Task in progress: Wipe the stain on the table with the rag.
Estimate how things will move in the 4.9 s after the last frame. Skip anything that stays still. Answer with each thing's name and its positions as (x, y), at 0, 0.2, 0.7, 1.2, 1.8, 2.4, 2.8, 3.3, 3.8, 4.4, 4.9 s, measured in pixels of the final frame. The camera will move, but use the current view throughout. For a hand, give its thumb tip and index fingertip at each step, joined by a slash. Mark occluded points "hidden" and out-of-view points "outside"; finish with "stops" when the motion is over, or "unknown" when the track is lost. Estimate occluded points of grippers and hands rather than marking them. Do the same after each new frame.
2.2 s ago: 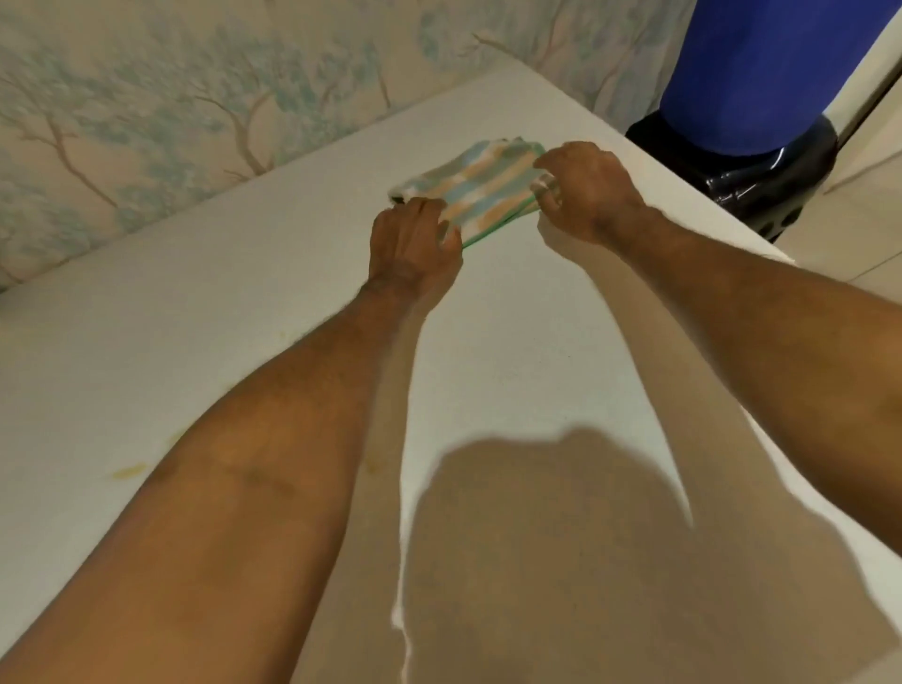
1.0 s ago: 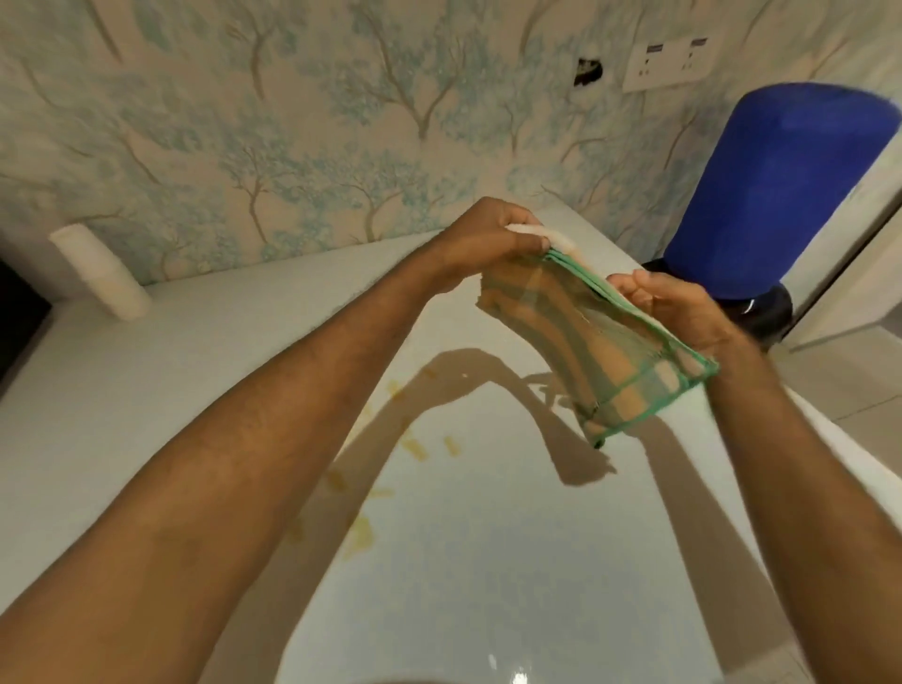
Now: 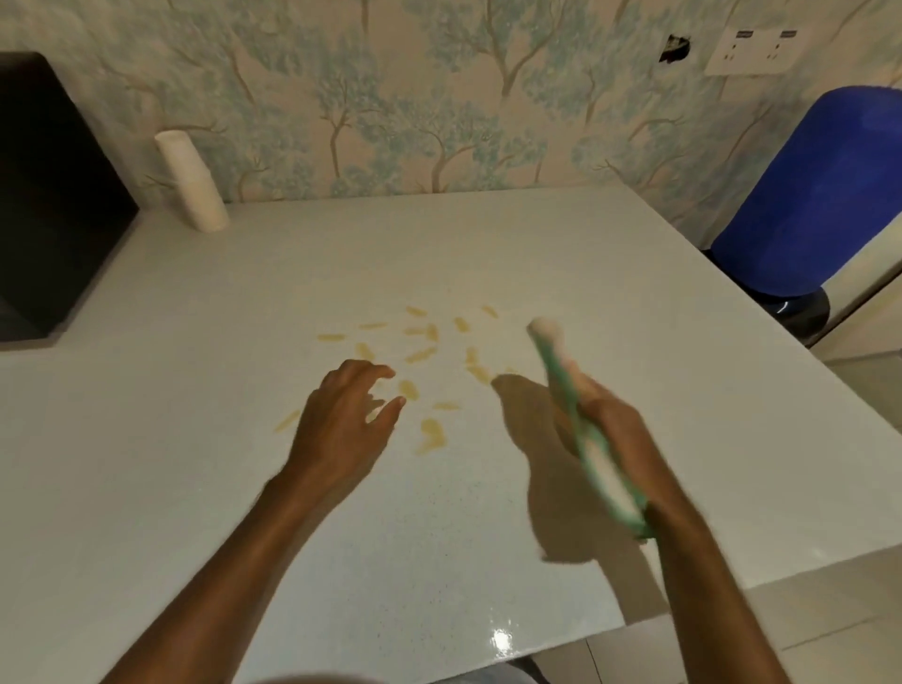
striped rag with green trim: (589, 430) (521, 483) (526, 381) (509, 300) (485, 345) (452, 460) (444, 313) (361, 352) (380, 483) (329, 405) (366, 300)
left hand: (394, 405)/(390, 381) (326, 433)/(314, 405) (306, 445)/(273, 416) (310, 451)/(275, 419) (305, 446)/(268, 409) (268, 450)/(228, 414) (271, 448)/(233, 416) (269, 450)/(229, 413) (257, 442)/(227, 412) (258, 437)/(223, 411) (265, 443)/(229, 416)
right hand: (540, 410)/(517, 377) (475, 470)/(477, 426) (486, 356)/(496, 328) (470, 280)/(487, 265) (441, 337)/(450, 309) (397, 428)/(422, 386) (398, 301)/(414, 280) (318, 360)/(307, 331) (321, 495)/(323, 438) (270, 403)/(268, 369) (323, 292)/(327, 273)

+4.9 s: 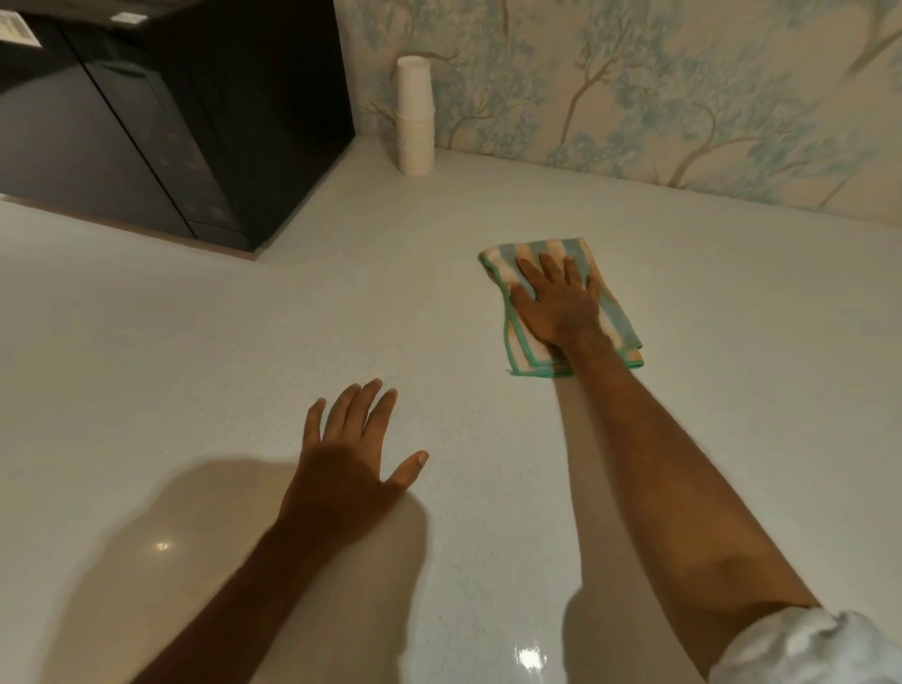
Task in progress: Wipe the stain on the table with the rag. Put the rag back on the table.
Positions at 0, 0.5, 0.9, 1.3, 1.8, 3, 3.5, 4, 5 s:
striped rag with green trim: (560, 307) (758, 379) (601, 464) (544, 634) (819, 556) (683, 414) (709, 548) (719, 551) outside
left hand: (418, 451)/(387, 398) (418, 451)/(387, 391) (417, 452)/(387, 394) (425, 444)/(396, 392) (588, 436)/(554, 376) (595, 427)/(556, 374) (598, 429)/(562, 383) (678, 464)/(652, 427) (858, 341)/(833, 345)
right hand: (518, 285)/(524, 260) (715, 341)/(734, 324) (538, 430)/(571, 391) (489, 607)/(500, 528) (760, 502)/(774, 454) (637, 398)/(628, 352) (705, 536)/(717, 478) (797, 624)/(846, 624) outside

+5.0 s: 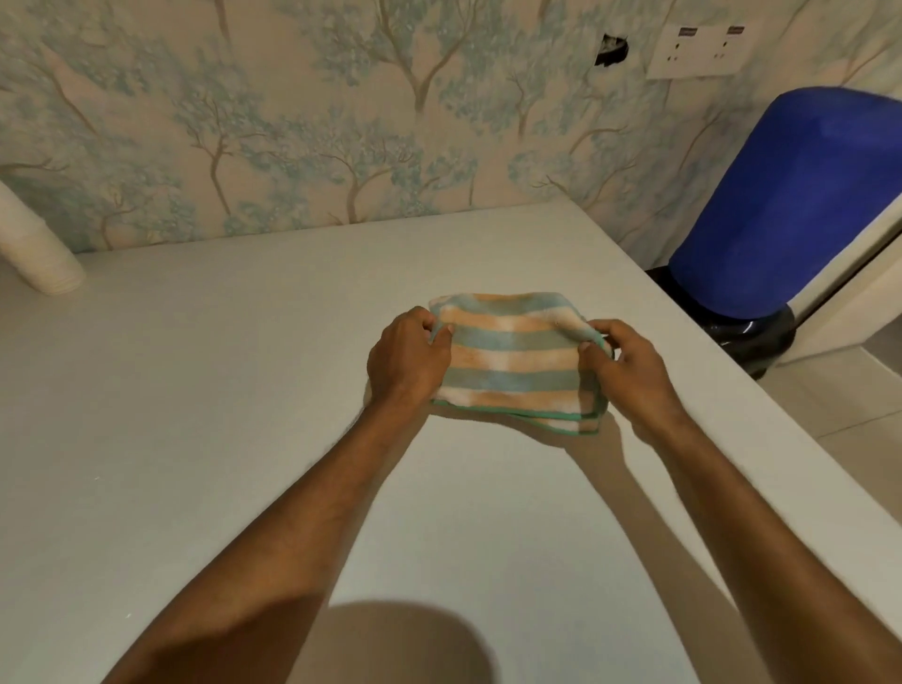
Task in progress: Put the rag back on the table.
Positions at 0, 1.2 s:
striped rag with green trim: (514, 360) (547, 278)
left hand: (444, 324)/(436, 332) (508, 266)/(491, 264)
right hand: (589, 347)/(578, 331) (593, 259)/(596, 242)

